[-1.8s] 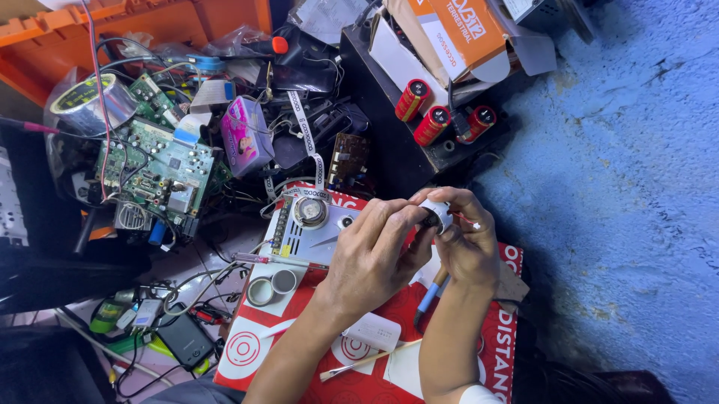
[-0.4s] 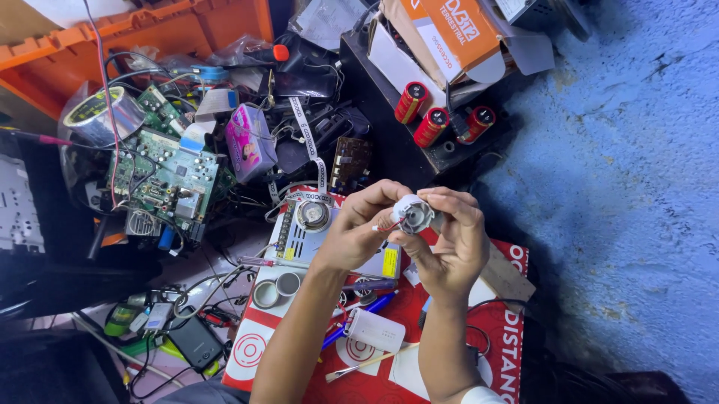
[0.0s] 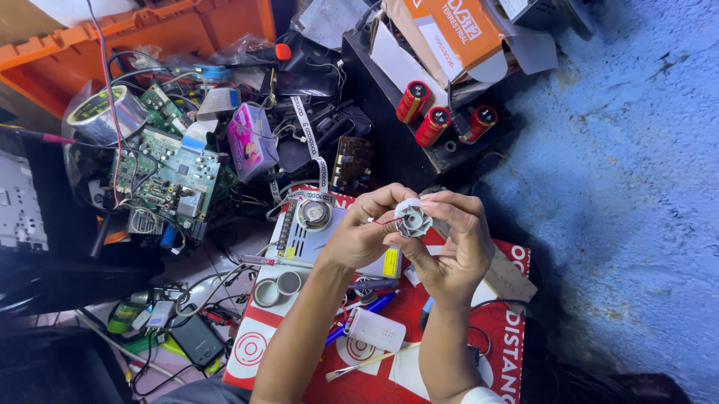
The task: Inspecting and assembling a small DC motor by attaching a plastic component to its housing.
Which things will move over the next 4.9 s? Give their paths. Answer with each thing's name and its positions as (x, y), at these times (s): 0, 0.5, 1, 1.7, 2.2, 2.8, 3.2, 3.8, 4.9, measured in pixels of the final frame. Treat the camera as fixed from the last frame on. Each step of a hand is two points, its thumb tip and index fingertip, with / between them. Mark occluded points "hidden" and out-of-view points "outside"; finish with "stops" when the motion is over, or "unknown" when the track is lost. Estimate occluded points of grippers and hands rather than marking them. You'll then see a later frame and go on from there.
white round plastic housing: (412, 218) (419, 208) (424, 208) (426, 206) (427, 210) (432, 208) stops
left hand: (405, 218)/(416, 208) (410, 215)/(407, 202) (418, 216)/(413, 204) (419, 215)/(415, 200) (417, 214)/(417, 205) (420, 216)/(418, 203) (422, 213)/(417, 200) (415, 211)/(414, 201) (410, 215)/(412, 204)
right hand: (387, 233)/(424, 205) (419, 227)/(414, 205) (452, 200)/(430, 181) (431, 228)/(428, 182) (436, 231)/(422, 194) (441, 231)/(428, 193) (438, 228)/(429, 185) (442, 225)/(434, 180) (430, 227)/(434, 185)

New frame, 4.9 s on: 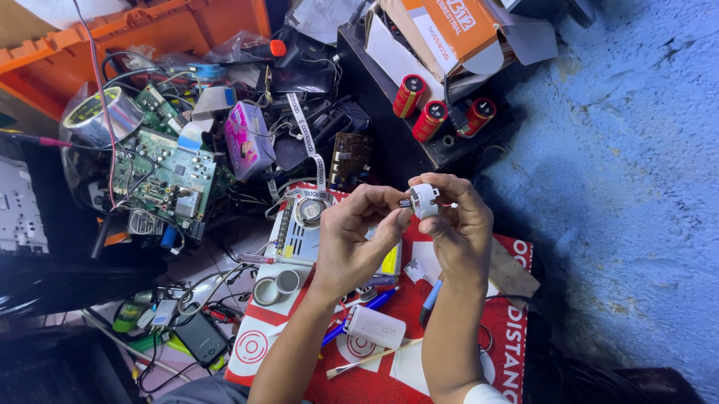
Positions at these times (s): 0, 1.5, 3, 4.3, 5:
white round plastic housing: (425, 201) (433, 195) (432, 186) (426, 189) (424, 198)
left hand: (405, 214)/(407, 202) (395, 212)/(394, 194) (394, 211)/(387, 194) (394, 210)/(392, 183) (407, 228)/(404, 198)
right hand: (426, 224)/(430, 181) (434, 216)/(438, 171) (427, 205)/(443, 189) (431, 205)/(437, 190) (449, 203)/(430, 188)

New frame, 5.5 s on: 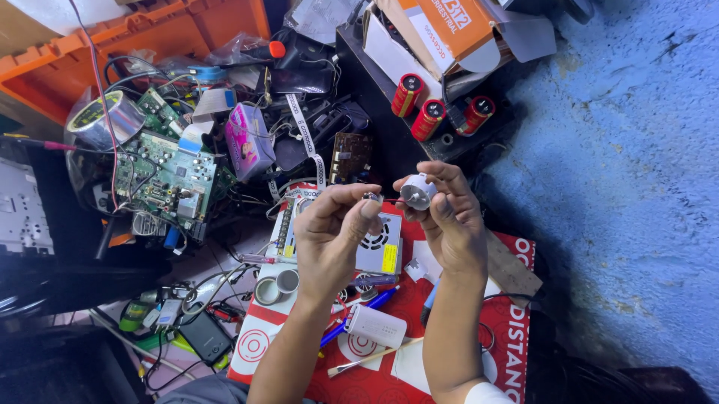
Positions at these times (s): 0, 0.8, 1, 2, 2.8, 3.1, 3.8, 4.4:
white round plastic housing: (418, 192) (370, 240) (370, 242) (367, 240) (367, 240) (367, 240) hidden hidden
small motor with green board and wires: (372, 199) (320, 194) (326, 196) (380, 199) (398, 196) (400, 190) (396, 191) (398, 197)
left hand: (373, 205)/(376, 188) (328, 200)/(324, 182) (331, 201)/(327, 181) (372, 198)/(385, 179) (391, 194)/(400, 182) (372, 184)/(384, 173) (372, 187)/(375, 186) (368, 187)/(374, 190)
right hand: (442, 197)/(425, 167) (369, 253)/(362, 231) (366, 258)/(364, 234) (385, 217)/(400, 177) (394, 196)/(403, 179) (392, 196)/(401, 186) (396, 202)/(403, 187) (401, 207)/(407, 192)

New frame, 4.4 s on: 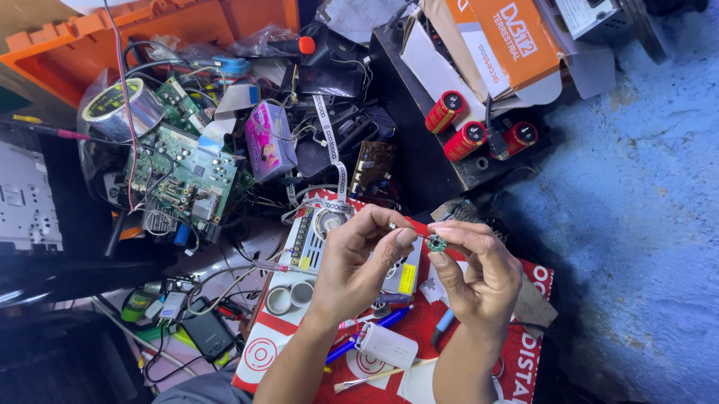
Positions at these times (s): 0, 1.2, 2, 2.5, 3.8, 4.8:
left hand: (407, 232)/(411, 232) (410, 235)/(412, 235) (409, 234)/(411, 211) (409, 235)/(411, 212) (408, 236)/(412, 214) (413, 240)/(419, 220)

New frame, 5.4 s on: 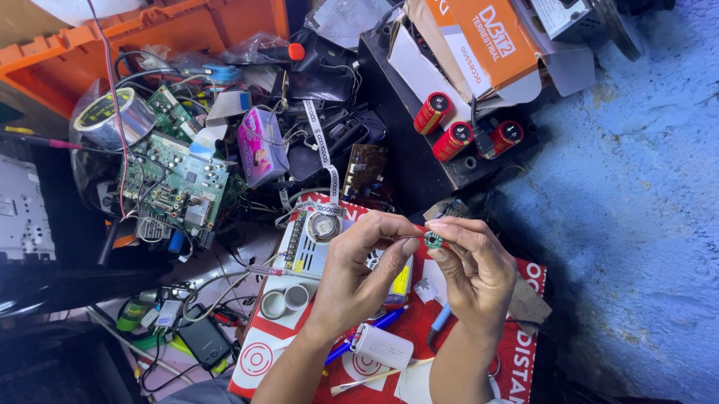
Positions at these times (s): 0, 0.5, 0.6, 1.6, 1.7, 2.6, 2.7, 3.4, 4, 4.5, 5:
left hand: (410, 240)/(420, 235) (411, 239)/(423, 236) (409, 237)/(421, 232) (391, 230)/(397, 233) (360, 223)/(381, 235) (414, 240)/(419, 235) (412, 241)/(418, 236) (413, 240)/(418, 240) (414, 241)/(419, 240) (419, 237)/(425, 240) (423, 239)/(434, 240)

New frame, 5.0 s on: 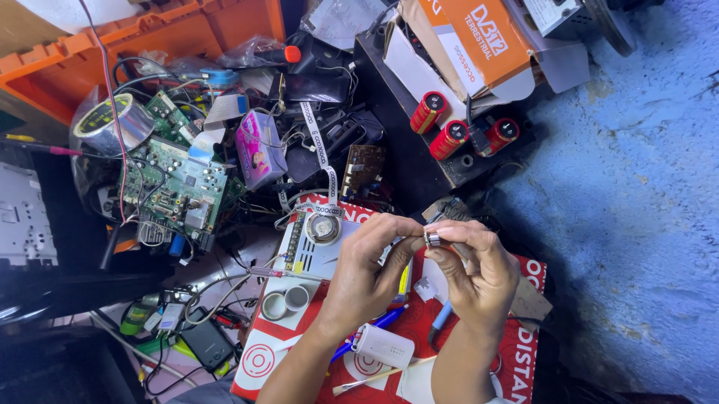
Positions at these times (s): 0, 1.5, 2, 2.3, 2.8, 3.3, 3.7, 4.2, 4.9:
small motor with green board and wires: (433, 239) (432, 240) (431, 240) (430, 240) (429, 241) (423, 244) (397, 235) (360, 232) (367, 231)
left hand: (419, 237)/(429, 237) (418, 244)/(420, 240) (420, 243)/(420, 239) (419, 245)/(421, 239) (421, 250)/(419, 239) (418, 255)/(415, 235) (392, 244)/(391, 226) (349, 243)/(346, 221) (358, 241)/(356, 221)
right hand: (428, 245)/(440, 236) (448, 247)/(441, 231) (445, 245)/(444, 237) (445, 245)/(444, 238) (428, 248)/(434, 242) (417, 251)/(431, 245) (416, 244)/(427, 218) (360, 253)/(372, 239) (371, 246)/(370, 234)

